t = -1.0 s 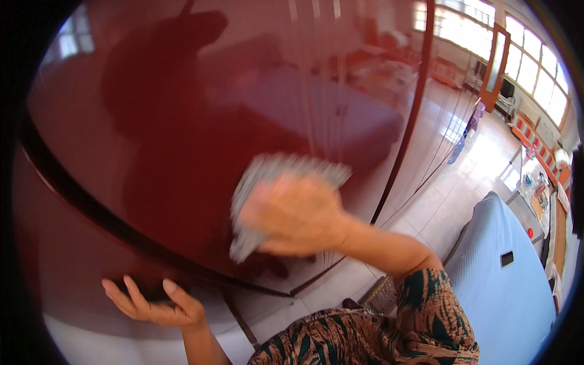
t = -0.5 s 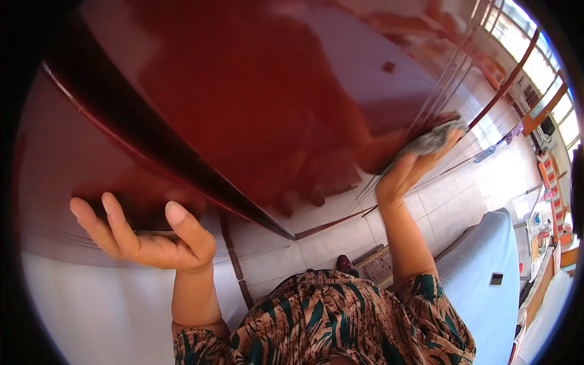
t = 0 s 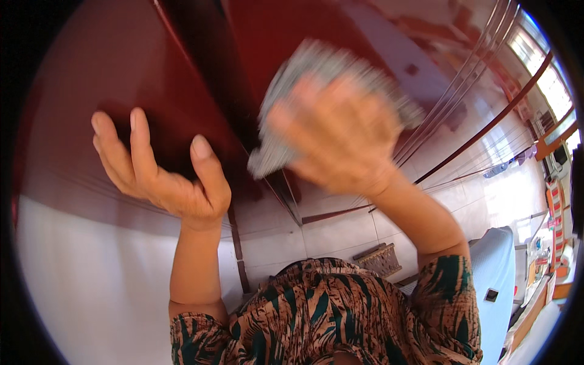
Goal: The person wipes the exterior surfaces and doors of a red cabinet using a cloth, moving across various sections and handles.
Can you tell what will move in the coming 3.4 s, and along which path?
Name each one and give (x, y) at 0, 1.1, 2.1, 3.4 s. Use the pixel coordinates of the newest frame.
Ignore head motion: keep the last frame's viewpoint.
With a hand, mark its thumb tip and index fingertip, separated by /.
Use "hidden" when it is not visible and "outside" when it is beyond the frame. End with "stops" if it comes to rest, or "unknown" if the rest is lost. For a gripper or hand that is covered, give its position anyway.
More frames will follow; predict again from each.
gray cleaning cloth: (324, 96) (410, 62) (413, 136) (347, 203)
left hand: (196, 133)/(138, 99) (167, 134)/(132, 122) (152, 157)/(118, 151) (157, 137)/(111, 123)
right hand: (297, 147)/(282, 99) (384, 86)/(417, 38) (389, 156)/(425, 128) (354, 194)/(341, 195)

